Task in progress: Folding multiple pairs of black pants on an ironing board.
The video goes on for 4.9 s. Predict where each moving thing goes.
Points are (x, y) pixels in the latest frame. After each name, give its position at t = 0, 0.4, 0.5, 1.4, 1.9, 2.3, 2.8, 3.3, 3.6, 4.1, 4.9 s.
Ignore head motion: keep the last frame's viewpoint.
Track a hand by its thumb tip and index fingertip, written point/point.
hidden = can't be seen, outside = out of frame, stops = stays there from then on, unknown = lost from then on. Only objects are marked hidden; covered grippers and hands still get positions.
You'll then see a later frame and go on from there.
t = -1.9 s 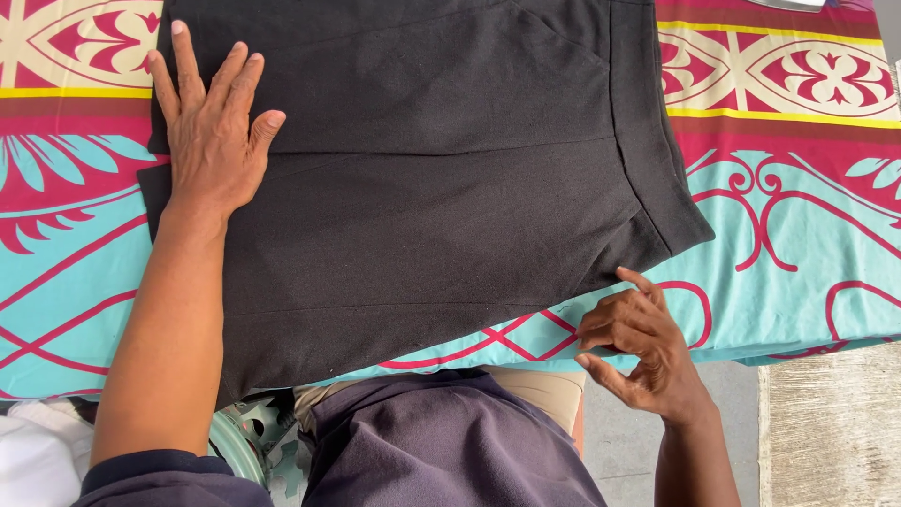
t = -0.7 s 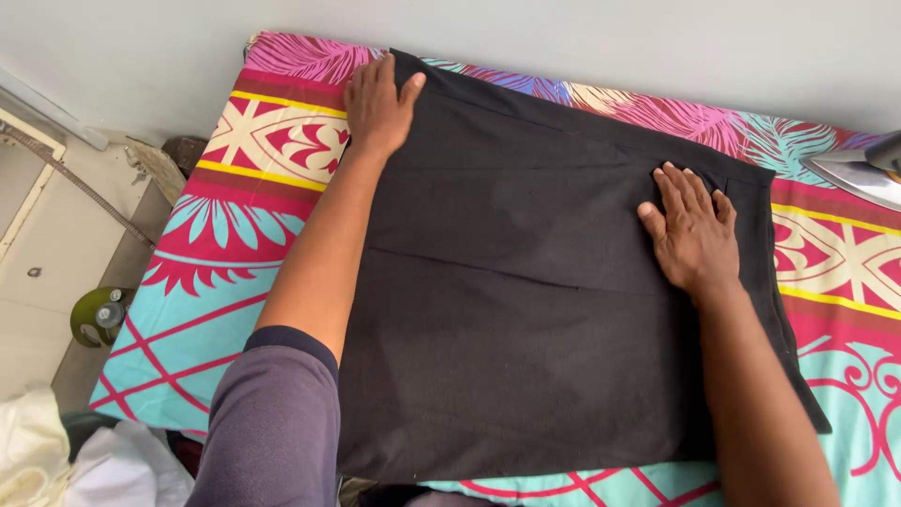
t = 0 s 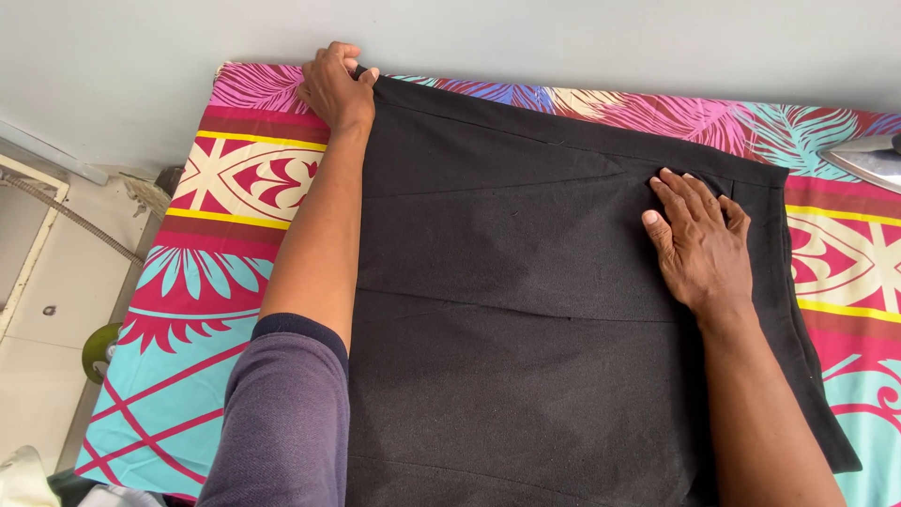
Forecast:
black skirt-like garment: (563, 303) (544, 316) (544, 316) (544, 316) (544, 316) (526, 300) (532, 302) (524, 308) (525, 309) (536, 328) (561, 198)
left hand: (374, 73)/(357, 55) (438, 148)/(424, 100) (414, 127)/(405, 92) (391, 265)/(385, 205) (358, 330)/(365, 273) (406, 323)/(403, 282) (482, 367)/(491, 304) outside/(474, 445) (401, 433)/(429, 436) (254, 443)/(295, 443) (391, 111)/(359, 106)
right hand: (648, 216)/(653, 184) (653, 212)/(670, 178) (671, 207)/(691, 176) (746, 269)/(772, 227) (771, 338)/(815, 289) (779, 339)/(814, 300) (769, 311)/(802, 276) (860, 424)/(812, 395) (783, 469)/(775, 437) (820, 492)/(820, 471) (780, 198)/(824, 170)

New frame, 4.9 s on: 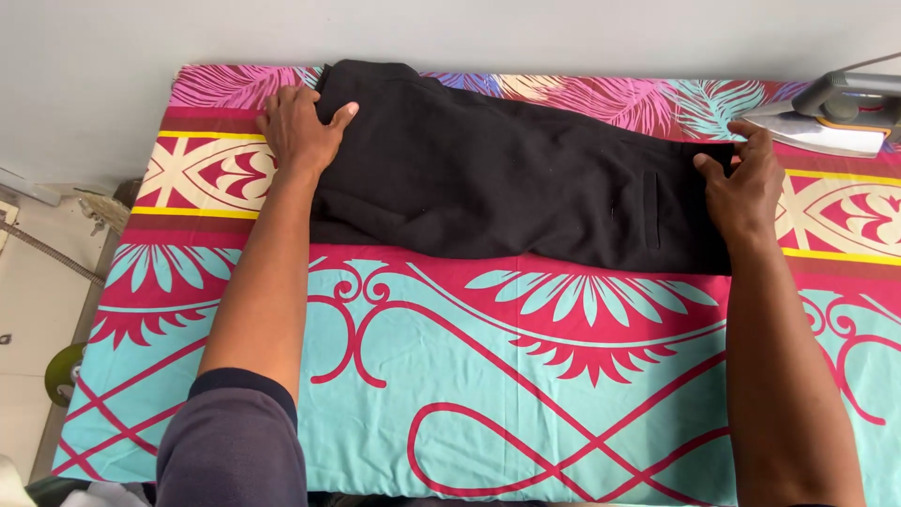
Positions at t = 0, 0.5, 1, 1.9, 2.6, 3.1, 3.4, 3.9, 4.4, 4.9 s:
black skirt-like garment: (514, 176) (504, 174) (489, 175) (496, 197) (472, 338) stops
left hand: (349, 104)/(319, 102) (314, 101)/(290, 102) (301, 216)/(298, 199) (248, 241)/(263, 230) (301, 407)/(274, 365) (423, 371)/(418, 285) (419, 358)/(411, 278) (361, 292)/(349, 235) (364, 276)/(343, 217) (376, 280)/(366, 223)
right hand: (700, 159)/(732, 131) (717, 147)/(737, 127) (654, 279)/(649, 233) (736, 268)/(702, 237) (686, 446)/(700, 408) (612, 386)/(623, 382) (621, 384)/(620, 383) (622, 449)/(615, 447) (633, 345)/(653, 304) (611, 306)/(636, 255)

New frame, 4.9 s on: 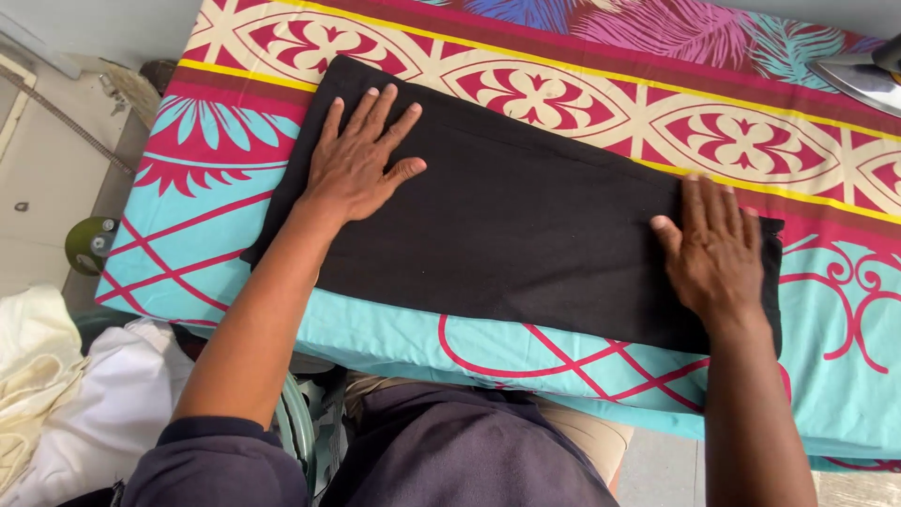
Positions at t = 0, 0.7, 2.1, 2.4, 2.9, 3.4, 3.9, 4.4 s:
black skirt-like garment: (514, 218) (514, 218) (531, 227) (528, 226) stops
left hand: (425, 163)/(418, 108) (347, 236)/(335, 198) (351, 279)/(334, 248) (453, 162)/(449, 111) (402, 127)/(383, 75) (447, 140)/(425, 84) (524, 143)/(525, 116) (541, 158)/(532, 137)
right hand: (651, 223)/(685, 178) (540, 299)/(527, 233) (506, 325)/(494, 290) (604, 220)/(622, 169) (708, 215)/(741, 185) (645, 257)/(678, 200) (510, 327)/(494, 275) (526, 311)/(501, 293)

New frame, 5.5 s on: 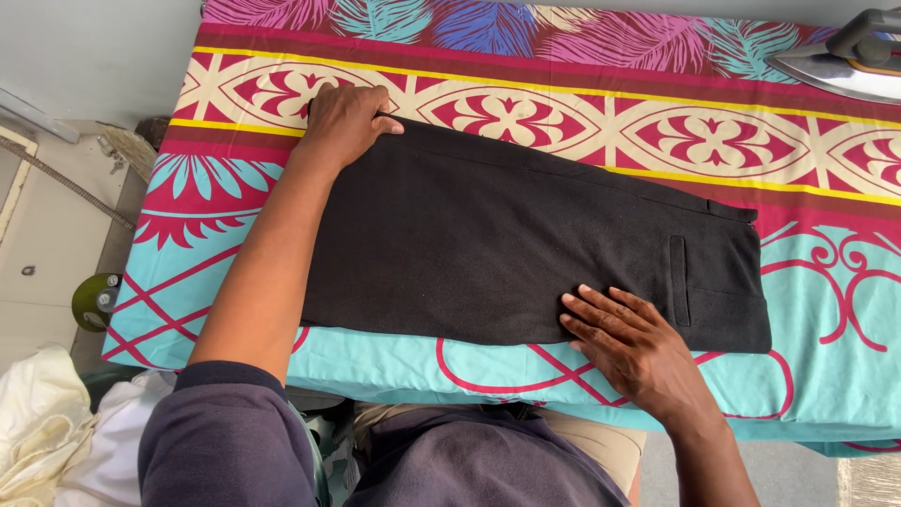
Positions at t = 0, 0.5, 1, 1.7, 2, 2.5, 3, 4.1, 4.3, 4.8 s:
left hand: (403, 128)/(386, 109) (375, 144)/(359, 82) (398, 188)/(373, 114) (401, 190)/(377, 113) (398, 190)/(375, 114) (398, 189)/(374, 113) (393, 188)/(378, 117) (460, 302)/(466, 209) (435, 263)/(430, 191) (317, 269)/(264, 172)
right hand: (579, 340)/(561, 313) (715, 284)/(781, 253) (495, 213)/(488, 182) (412, 153)/(429, 155) (533, 71)/(508, 35) (478, 144)/(450, 116) (587, 254)/(581, 194) (637, 314)/(624, 250) (627, 298)/(627, 239) (627, 287)/(627, 227)

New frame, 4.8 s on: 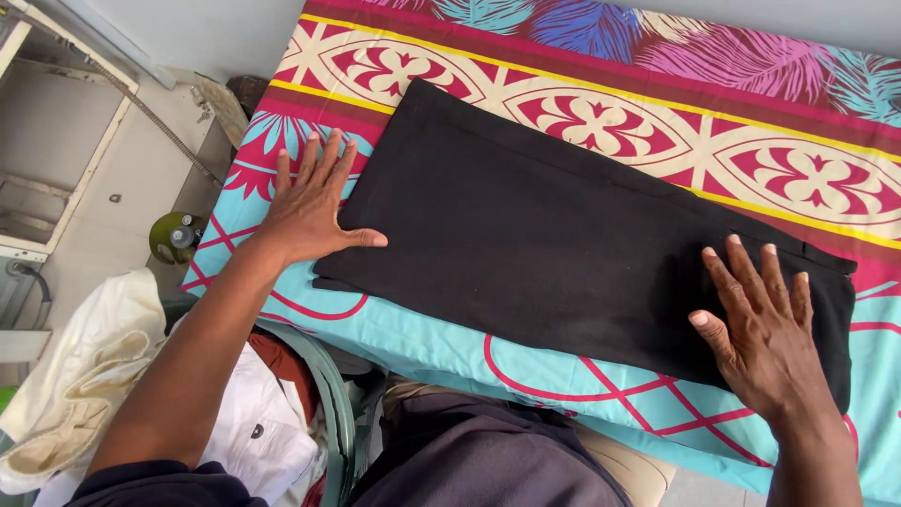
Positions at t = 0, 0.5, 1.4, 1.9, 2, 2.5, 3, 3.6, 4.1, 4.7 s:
left hand: (384, 242)/(352, 142) (342, 296)/(332, 278) (495, 203)/(496, 150) (467, 189)/(455, 128) (484, 215)/(476, 141) (480, 252)/(479, 155) (527, 230)/(536, 148) (581, 205)/(589, 137) (583, 168)/(605, 124) (617, 183)/(592, 172)
right hand: (697, 318)/(709, 256) (549, 368)/(535, 299) (614, 251)/(616, 195) (704, 273)/(733, 214) (725, 290)/(760, 229) (717, 310)/(753, 241) (589, 375)/(586, 289) (538, 392)/(532, 316) (542, 338)/(539, 323) (610, 325)/(593, 302)

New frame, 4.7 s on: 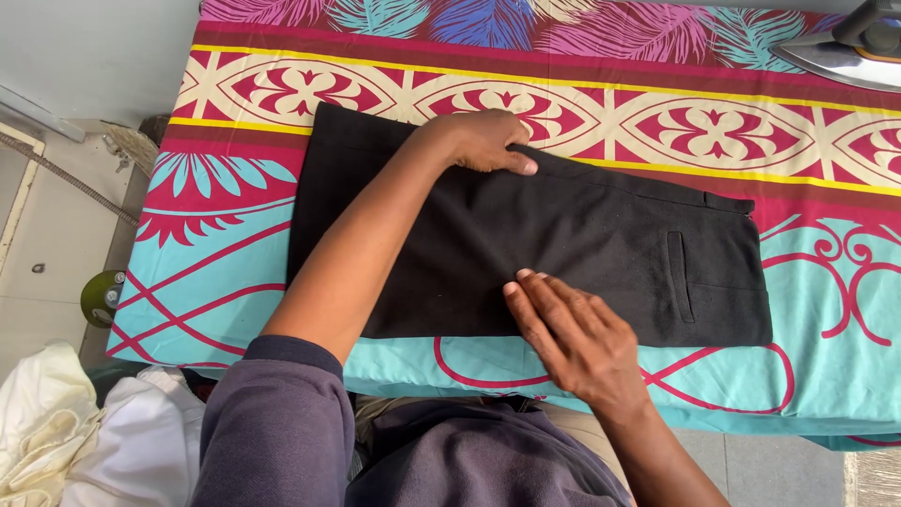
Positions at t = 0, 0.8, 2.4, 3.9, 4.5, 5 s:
black skirt-like garment: (514, 242) (521, 126) (483, 13) (505, 202) (505, 204) (497, 208)
left hand: (531, 167)/(509, 160) outside/(233, 11) (331, 9)/outside (469, 135)/(408, 93) (441, 185)/(378, 123) (428, 292)/(395, 198)
right hand: (528, 308)/(510, 289) (761, 129)/(782, 98) outside (543, 129)/(578, 87) (548, 125)/(575, 77) (598, 266)/(623, 188)

